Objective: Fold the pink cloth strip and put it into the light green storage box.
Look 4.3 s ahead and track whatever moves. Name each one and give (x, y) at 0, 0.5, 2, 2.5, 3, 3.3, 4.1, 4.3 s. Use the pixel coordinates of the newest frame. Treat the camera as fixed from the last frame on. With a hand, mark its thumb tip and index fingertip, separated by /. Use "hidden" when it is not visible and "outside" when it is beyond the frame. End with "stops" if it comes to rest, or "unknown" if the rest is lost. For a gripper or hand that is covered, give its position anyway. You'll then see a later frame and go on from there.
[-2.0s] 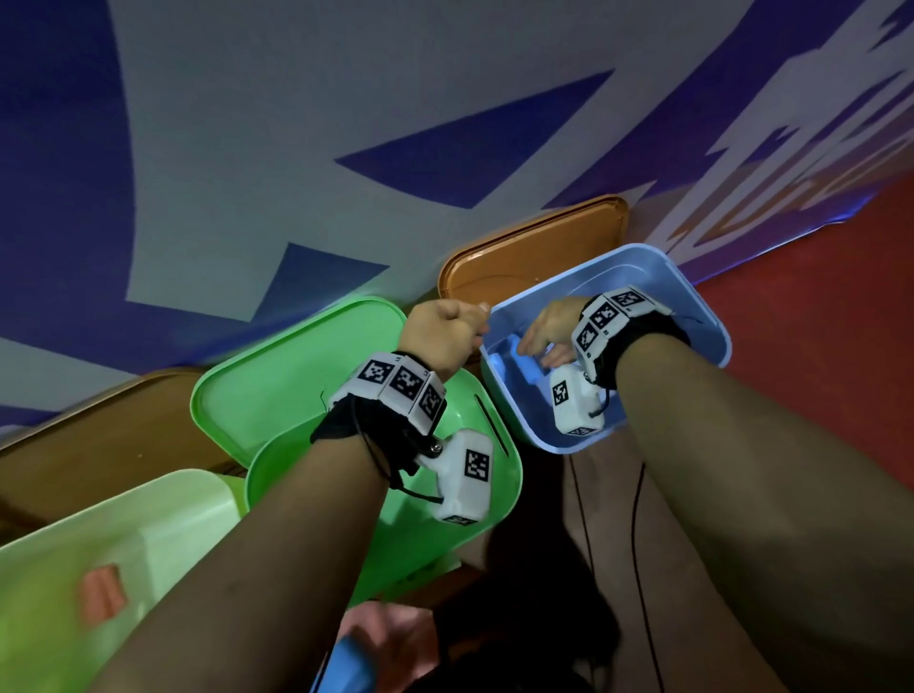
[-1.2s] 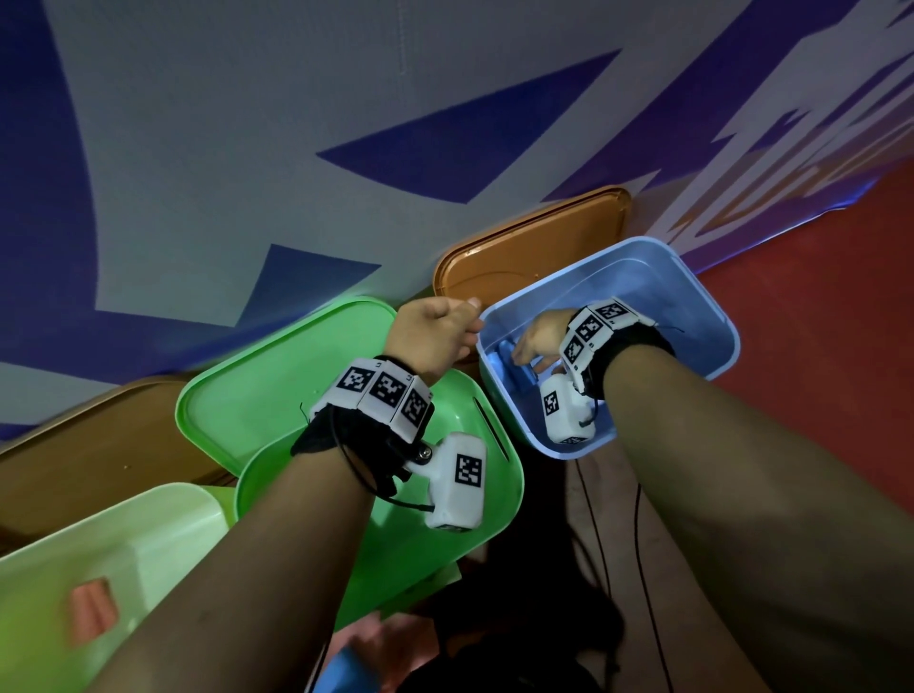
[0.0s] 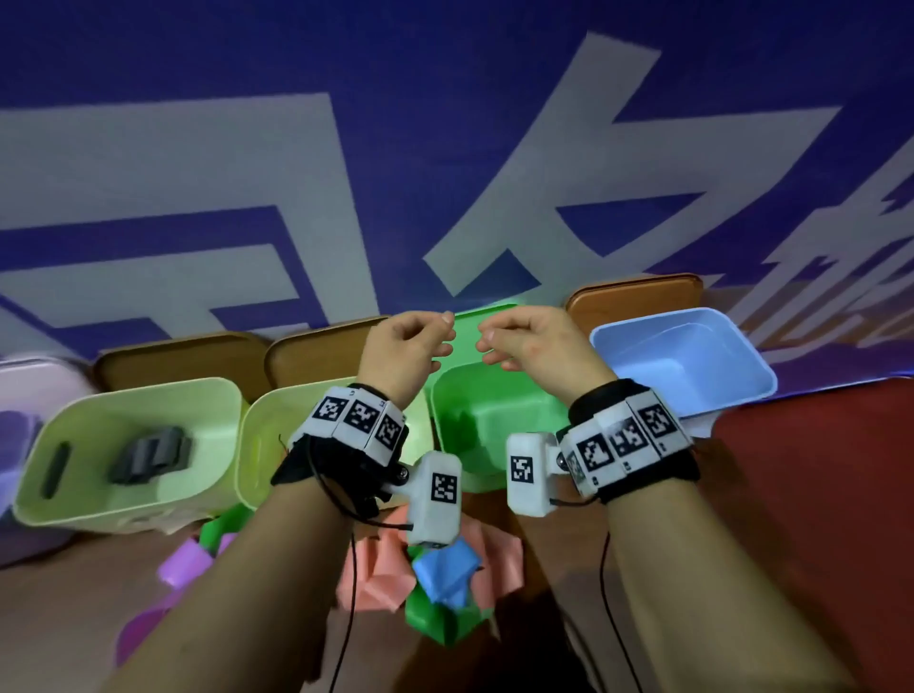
pink cloth strip: (383, 572) (383, 572) (311, 669) outside outside outside outside outside
left hand: (447, 312)/(452, 324) (267, 458)/(272, 469) outside/(253, 667) outside outside outside outside outside
right hand: (483, 332)/(476, 332) (313, 486)/(301, 490) outside outside outside outside outside outside

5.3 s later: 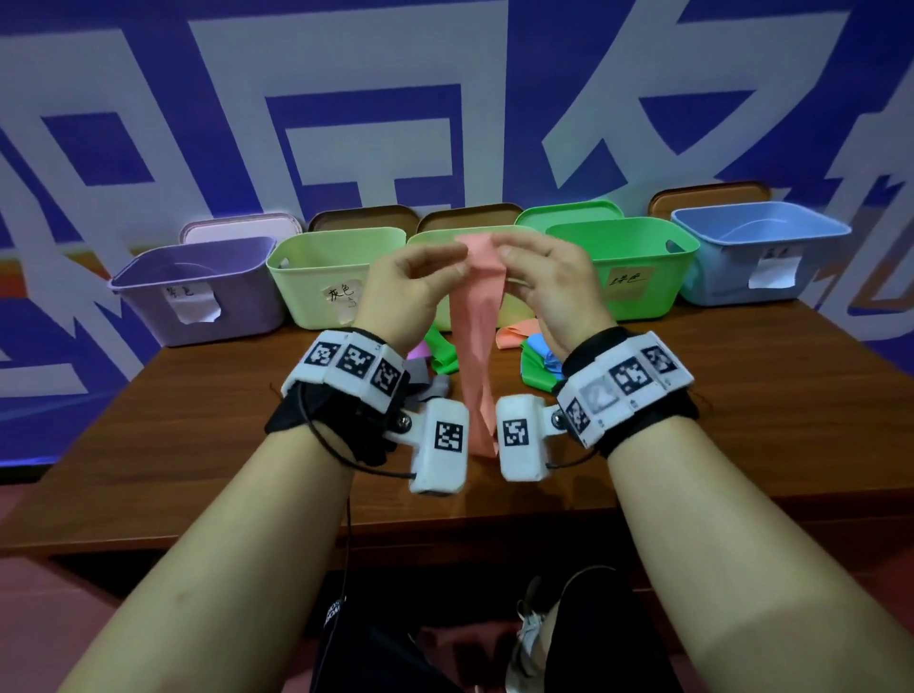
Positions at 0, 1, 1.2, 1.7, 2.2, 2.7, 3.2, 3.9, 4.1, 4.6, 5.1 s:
pink cloth strip: (476, 336) (459, 336) (468, 319) (495, 312) (488, 332) (491, 336) (486, 335) (495, 353) (491, 346) (493, 366) (484, 371)
left hand: (464, 273)/(468, 254) (463, 242)/(458, 242) (480, 334)/(471, 319) (447, 352)/(447, 381) (419, 340)/(421, 348) (408, 354)/(400, 328) (408, 338)/(406, 325) (438, 348)/(442, 346) (426, 329)/(428, 331) (413, 345)/(419, 320) (408, 345)/(395, 319)
right hand: (493, 256)/(480, 244) (475, 200)/(466, 219) (497, 194)/(486, 206) (564, 237)/(552, 244) (566, 286)/(556, 285) (581, 297)/(571, 301) (575, 304)/(567, 304) (561, 306)/(554, 307) (560, 304)/(552, 306) (572, 302)/(562, 301) (548, 289)/(536, 288)

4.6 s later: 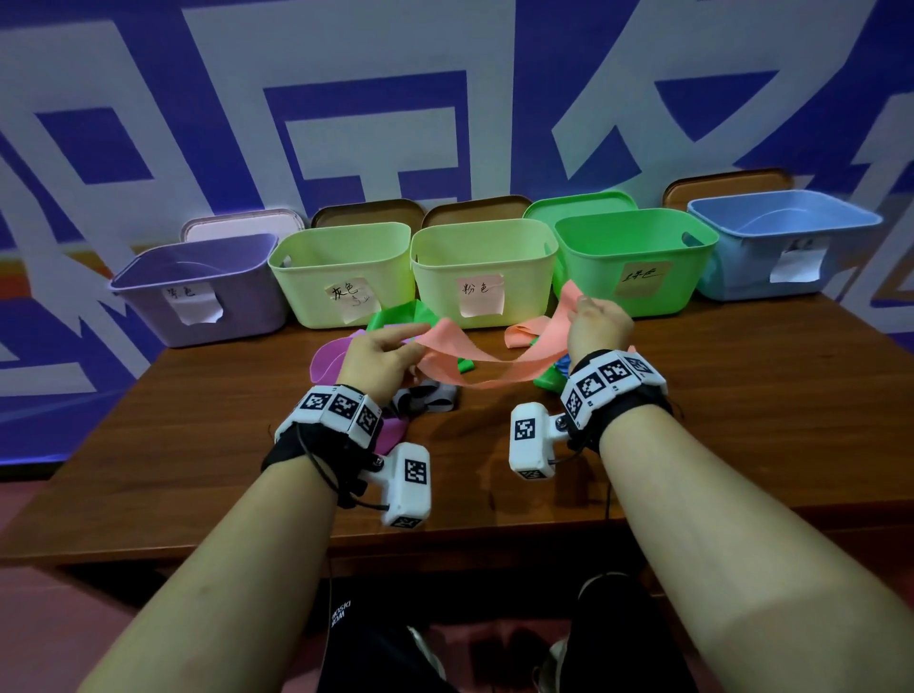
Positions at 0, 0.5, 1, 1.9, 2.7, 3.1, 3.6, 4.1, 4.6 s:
pink cloth strip: (503, 370) (493, 375) (473, 350) (495, 366) (501, 380) (498, 380) (508, 446) (492, 427) (491, 419)
left hand: (419, 349)/(425, 323) (413, 349)/(400, 321) (420, 273)/(408, 272) (484, 154)/(491, 190) (499, 183)/(498, 216) (493, 191)/(493, 220) (495, 273)/(484, 293) (489, 300)/(486, 308) (482, 308)/(481, 314)
right hand: (585, 301)/(575, 301) (560, 288)/(548, 288) (487, 233)/(475, 243) (503, 162)/(494, 180) (505, 196)/(502, 214) (501, 196)/(496, 215) (501, 272)/(497, 283) (497, 293)/(496, 298) (492, 300)/(490, 308)

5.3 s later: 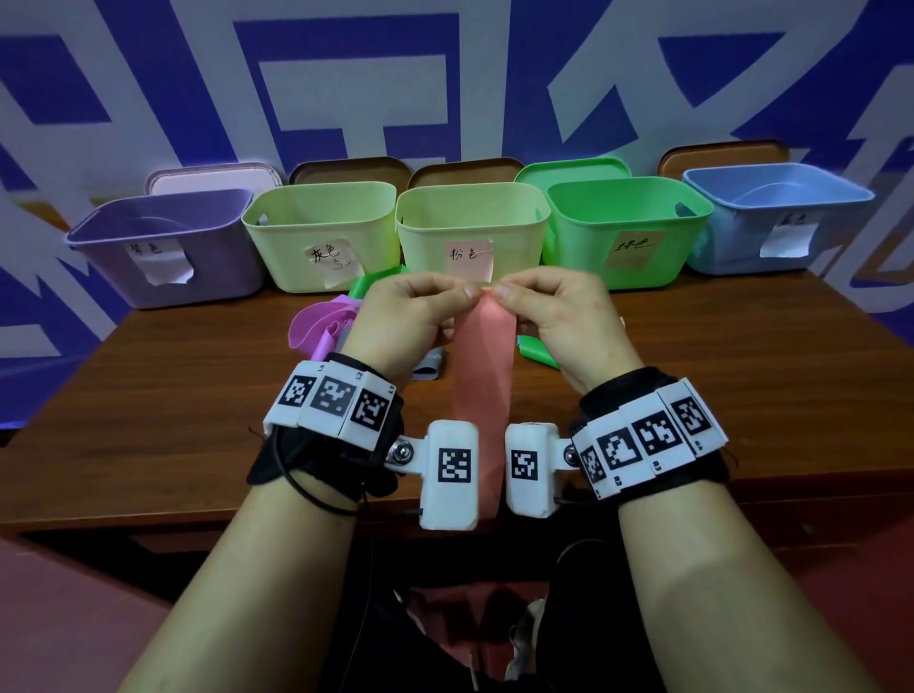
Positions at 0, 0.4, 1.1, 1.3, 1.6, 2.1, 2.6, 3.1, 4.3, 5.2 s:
pink cloth strip: (484, 393) (485, 394) (484, 396) (487, 396) (486, 390) (482, 386) (482, 386) (479, 381) (478, 369) (479, 361)
right hand: (491, 291)/(486, 291) (492, 302)/(489, 293) (492, 298)/(487, 295) (496, 302)/(490, 295) (493, 306)/(490, 298) (492, 307)/(489, 294) (490, 303)/(490, 293) (491, 293)/(484, 282) (488, 293)/(480, 274) (487, 288)/(485, 269)

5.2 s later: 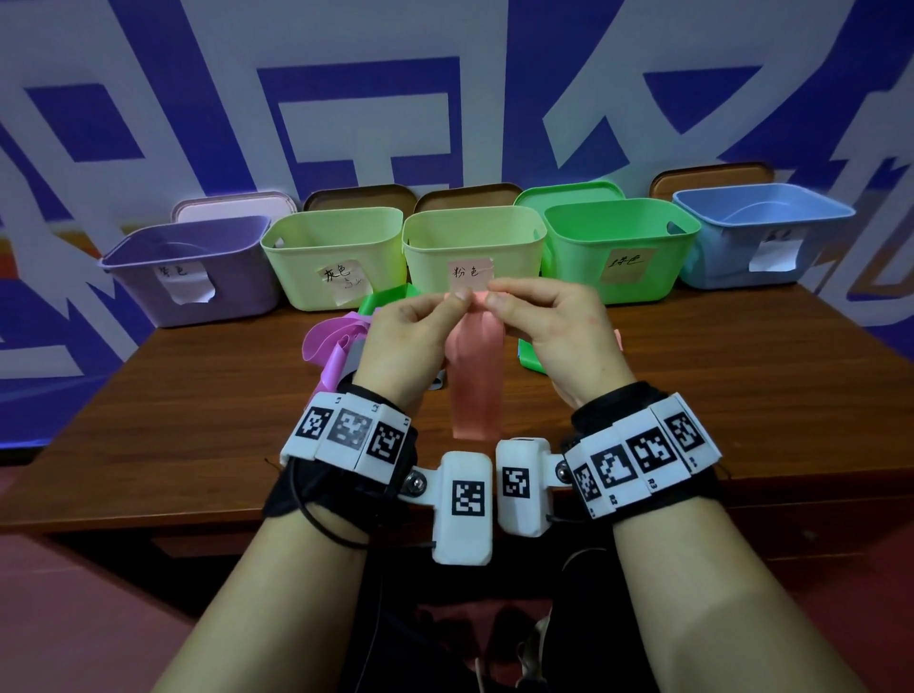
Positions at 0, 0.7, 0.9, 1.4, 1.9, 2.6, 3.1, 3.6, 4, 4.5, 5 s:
pink cloth strip: (477, 363) (469, 366) (469, 363) (466, 354) (468, 342) (474, 345) (475, 327) (481, 320) (484, 313) (495, 286) (516, 255)
left hand: (468, 287)/(485, 303) (470, 295)/(480, 310) (468, 304)/(471, 296) (468, 304)/(465, 295) (467, 311)/(461, 296) (480, 301)/(475, 311) (472, 307)/(473, 313) (472, 313)/(470, 310) (475, 310)/(473, 307) (480, 300)/(475, 282) (500, 275)/(492, 253)
right hand: (483, 297)/(482, 281) (482, 304)/(480, 284) (490, 280)/(471, 296) (487, 291)/(474, 288) (483, 300)/(471, 295) (487, 313)/(478, 296) (485, 313)/(480, 294) (492, 307)/(482, 295) (490, 301)/(480, 296) (492, 293)/(492, 271) (519, 261)/(516, 233)

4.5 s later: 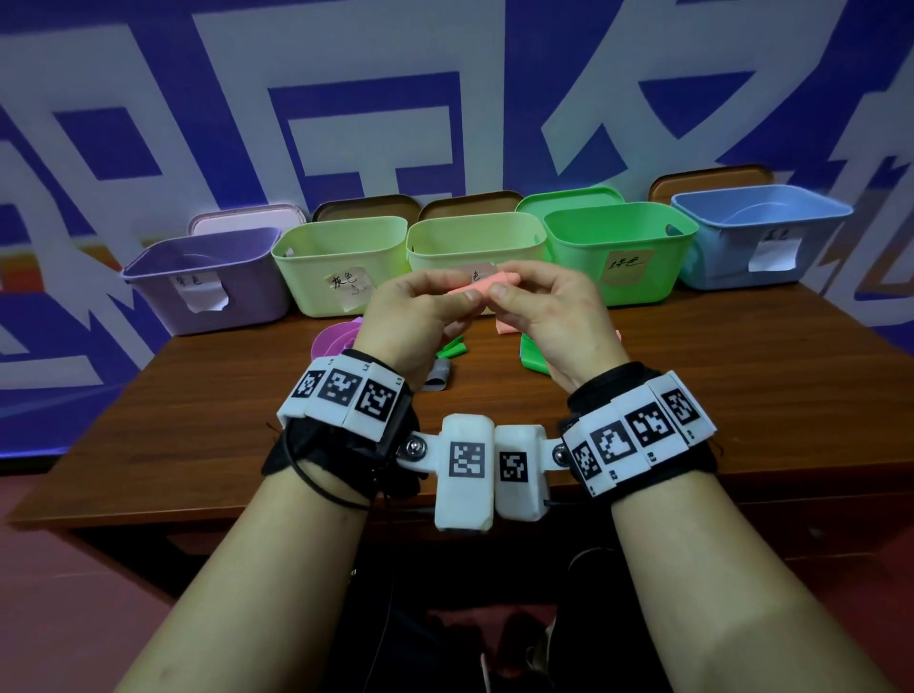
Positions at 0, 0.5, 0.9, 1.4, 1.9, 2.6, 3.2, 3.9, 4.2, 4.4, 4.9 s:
pink cloth strip: (490, 284) (506, 252) (490, 253) (442, 252) (416, 149) (447, 123) (453, 182) (442, 244) (438, 261) (438, 266) (438, 280)
left hand: (476, 298)/(470, 280) (491, 272)/(484, 251) (476, 271)/(477, 262) (435, 265)/(431, 259) (417, 173)/(409, 163) (445, 143)/(447, 141) (451, 195)/(452, 189) (411, 207)/(415, 210) (400, 213)/(405, 211) stops
right hand: (488, 291)/(487, 270) (509, 258)/(506, 233) (492, 256)/(501, 233) (443, 256)/(452, 237) (420, 155)/(407, 136) (453, 123)/(452, 111) (464, 181)/(452, 182) (442, 241)/(439, 247) (437, 255)/(434, 257) (435, 259)/(431, 264) (434, 270)/(435, 283)

